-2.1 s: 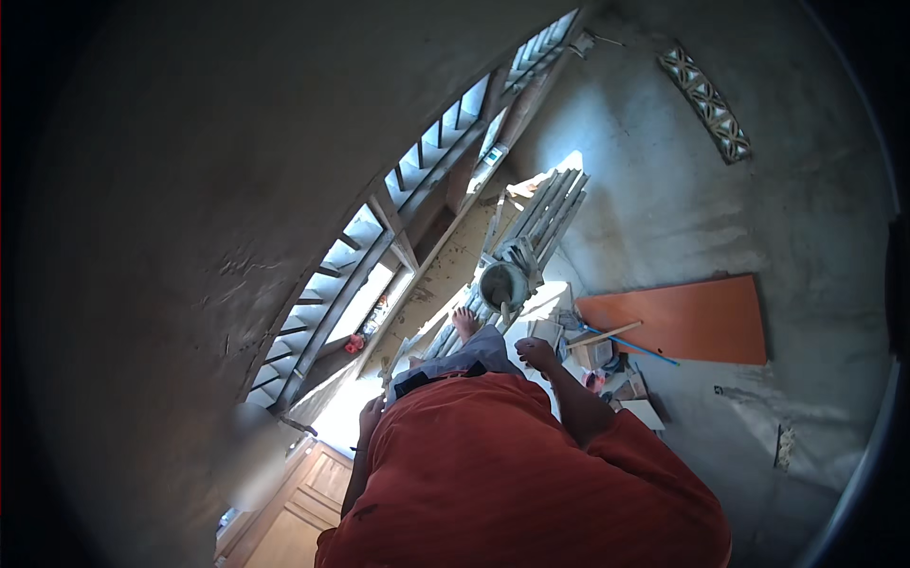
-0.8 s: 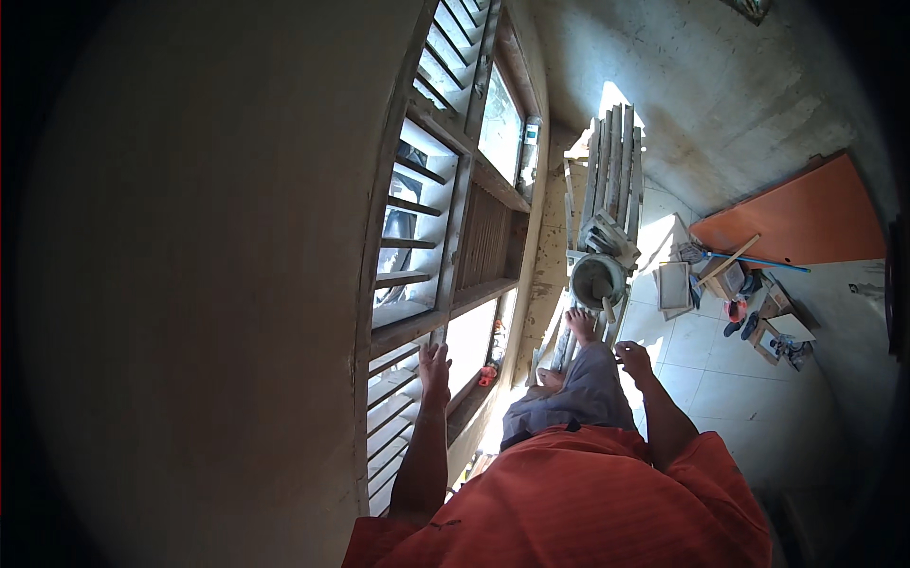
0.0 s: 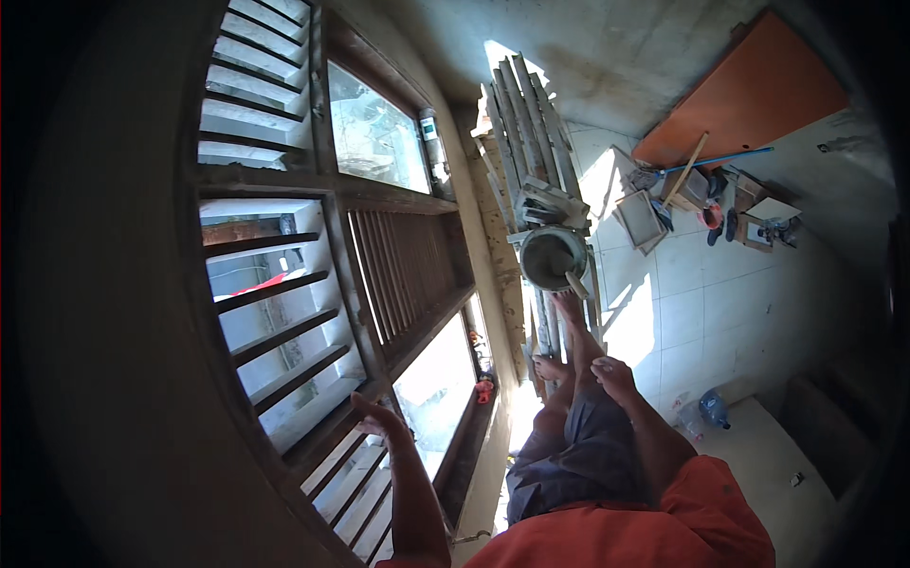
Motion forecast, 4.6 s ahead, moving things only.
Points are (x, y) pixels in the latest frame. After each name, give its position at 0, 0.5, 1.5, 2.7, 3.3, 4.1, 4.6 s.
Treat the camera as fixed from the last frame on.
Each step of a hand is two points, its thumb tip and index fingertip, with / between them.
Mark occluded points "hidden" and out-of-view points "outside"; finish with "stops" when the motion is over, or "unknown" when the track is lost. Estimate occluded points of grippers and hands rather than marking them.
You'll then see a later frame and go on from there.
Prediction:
rectangular plastering trowel: (545, 214) (545, 214) (553, 207) (227, 177) (209, 165) (293, 357) (217, 149)
left hand: (354, 392)/(354, 414) (340, 432)/(335, 431) (338, 439)/(332, 438) (376, 394)/(380, 402) stops
right hand: (593, 366)/(595, 363) (559, 224)/(565, 221) (567, 218)/(560, 208) (236, 185)/(247, 151) (215, 167)/(228, 137) (305, 364)/(300, 321) (225, 147)/(235, 124)

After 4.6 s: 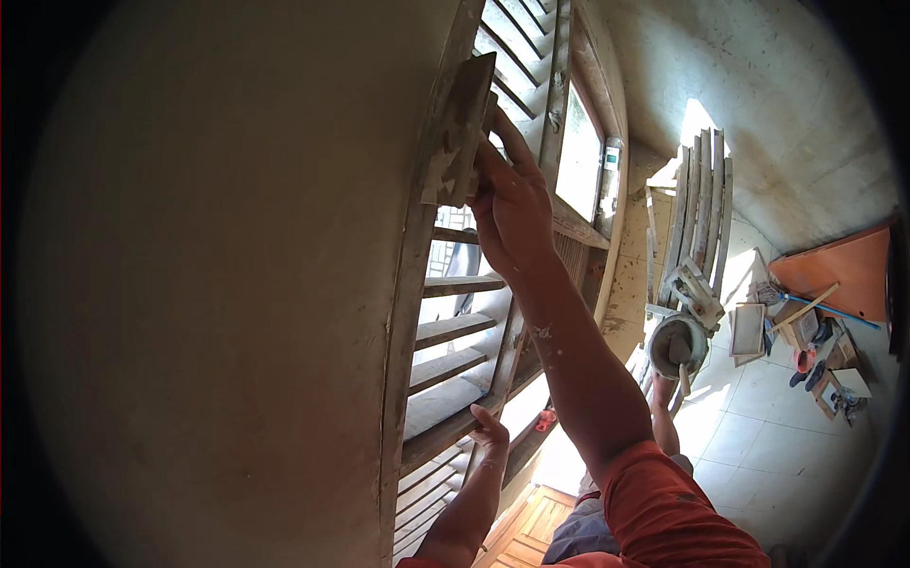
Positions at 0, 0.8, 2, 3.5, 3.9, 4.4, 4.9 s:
rectangular plastering trowel: (459, 132) (432, 218) (409, 345) (415, 416) (411, 410) (407, 428) (392, 532)
left hand: (476, 402)/(466, 406) (478, 399)/(476, 402) (545, 522)/(541, 516) (541, 528)/(542, 518) stops
right hand: (485, 146)/(486, 113) (455, 233)/(464, 182) (425, 367)/(447, 312) (432, 440)/(441, 388) (423, 431)/(435, 377) (415, 451)/(425, 396) (405, 546)/(398, 517)

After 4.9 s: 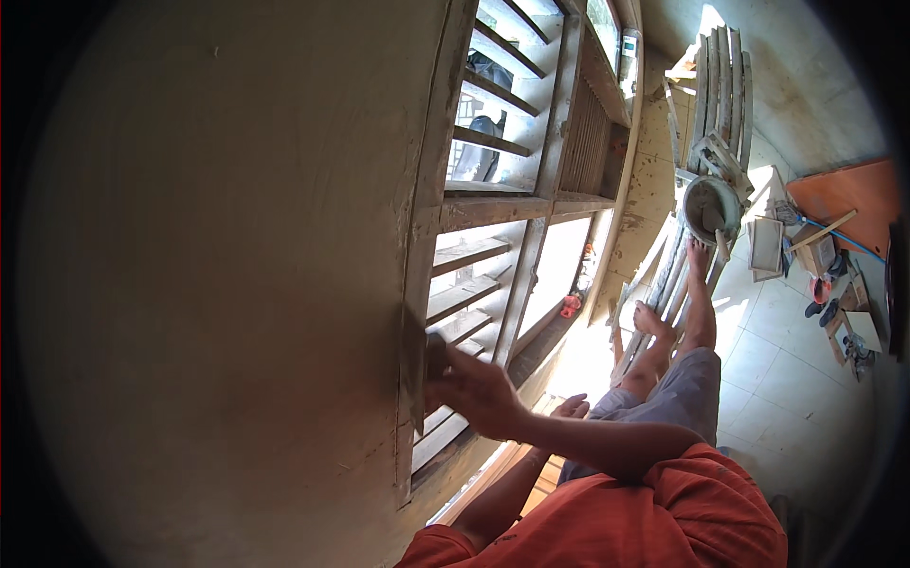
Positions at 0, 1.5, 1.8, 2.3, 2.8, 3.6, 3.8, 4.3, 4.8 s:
rectangular plastering trowel: (418, 369) (424, 338) (447, 439) (499, 118) (468, 131) (474, 440) (510, 435) (532, 413) (631, 409)
left hand: (589, 407)/(587, 395) (593, 408)/(593, 398) (592, 406)/(590, 395) (599, 407)/(598, 398) (597, 401)/(596, 392) (587, 408)/(586, 394) (565, 406)/(576, 389) (528, 438)/(516, 408) (619, 410)/(622, 403)
right hand: (436, 391)/(427, 345) (436, 359)/(445, 293) (460, 445)/(448, 391) (525, 136)/(524, 86) (484, 142)/(486, 93) (493, 448)/(477, 426) (524, 439)/(502, 415) (543, 414)/(531, 406) (658, 270)/(653, 257)

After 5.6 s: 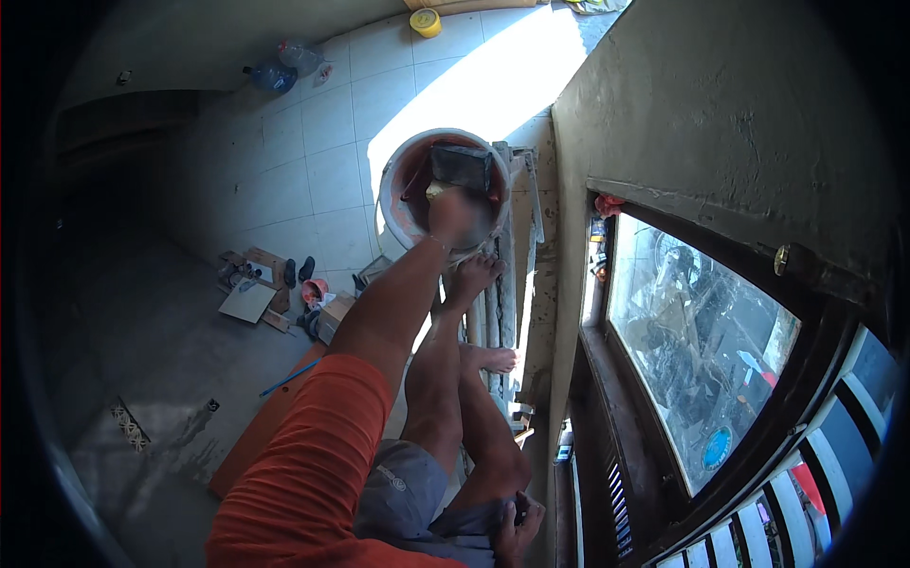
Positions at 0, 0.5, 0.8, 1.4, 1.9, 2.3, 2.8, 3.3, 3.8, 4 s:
rectangular plastering trowel: (439, 263) (426, 228) (463, 230) hidden hidden hidden hidden hidden hidden hidden
left hand: (480, 210)/(463, 207) (424, 220)/(420, 219) (446, 238)/(449, 213) unknown
right hand: (510, 505)/(522, 495) (499, 500)/(518, 490) (499, 496)/(513, 483) (492, 505)/(498, 492) (502, 507)/(506, 496) (504, 502)/(505, 492) (505, 502)/(506, 491) (508, 508)/(511, 495) (511, 517)/(522, 501) (523, 511)/(521, 502)

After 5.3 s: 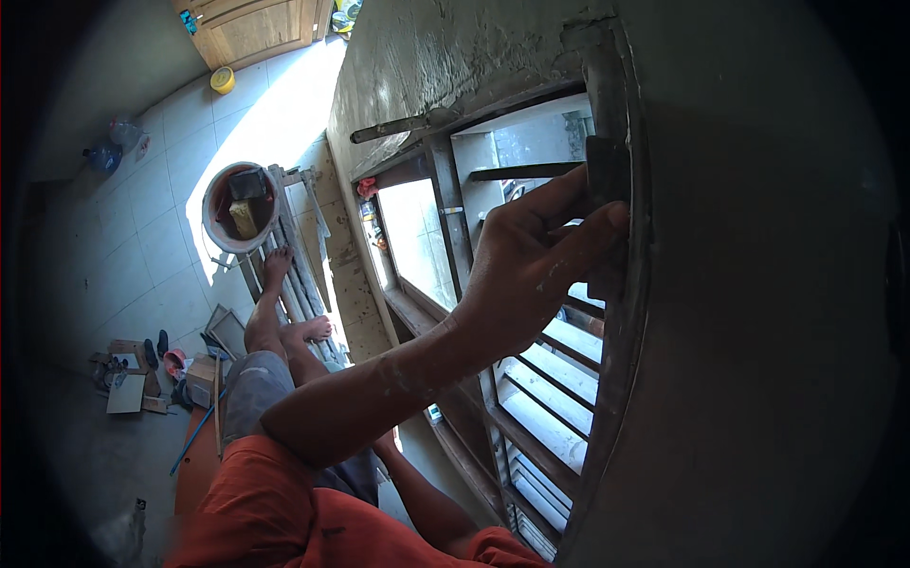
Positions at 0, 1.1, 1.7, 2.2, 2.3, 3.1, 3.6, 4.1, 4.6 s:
rectangular plastering trowel: (626, 206) (622, 377) (585, 465) (608, 190) (611, 175) (631, 309) (618, 405) (601, 460) (566, 510)
left hand: (617, 215)/(628, 198) (608, 397)/(614, 336) (567, 478)/(581, 432) (597, 208)/(561, 128) (603, 195)/(566, 117) (617, 331)/(593, 234) (601, 425)/(589, 339) (582, 476)/(580, 411) (548, 516)/(559, 485)
right hand: (360, 406)/(363, 395) (367, 402)/(367, 405) (368, 402)/(367, 407) (367, 402)/(368, 398) (370, 400)/(371, 398) (364, 402)/(365, 399) (370, 402)/(369, 404) (375, 407)/(372, 411) (376, 413)/(372, 417)

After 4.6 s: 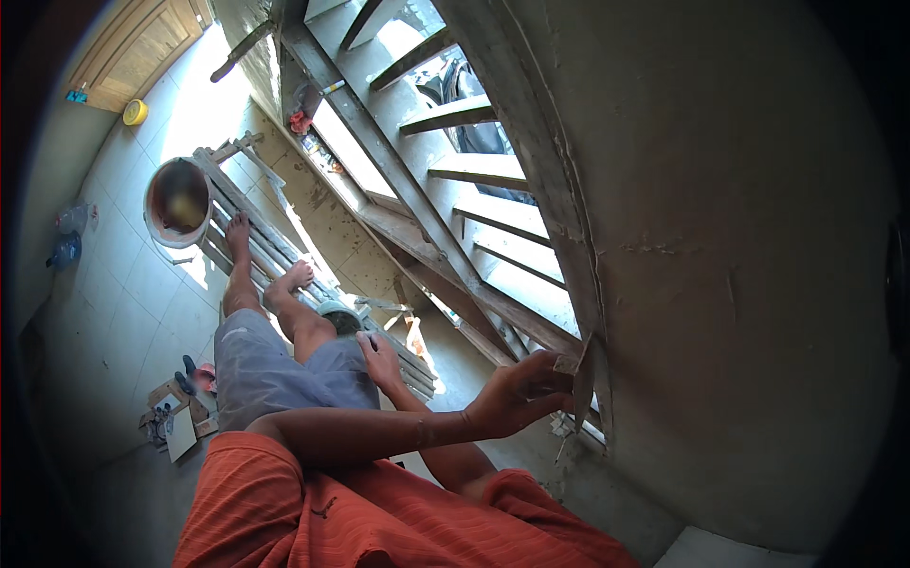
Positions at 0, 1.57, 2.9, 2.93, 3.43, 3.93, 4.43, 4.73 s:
rectangular plastering trowel: (582, 390) (431, 381) (470, 352) (476, 352) (556, 334) (568, 334) (557, 302) (540, 223)
left hand: (560, 403)/(565, 360) (497, 302)/(522, 251) (502, 303)/(522, 278) (496, 309)/(522, 285) (227, 208)/(263, 167) (211, 183)/(221, 159) (225, 185)/(236, 159) (233, 182)/(247, 158)
right hand: (361, 333)/(362, 338) (413, 401)/(424, 383) (459, 379)/(461, 353) (467, 375)/(470, 349) (544, 353)/(554, 330) (559, 349)/(570, 328) (544, 325)/(563, 297) (520, 242)/(544, 218)

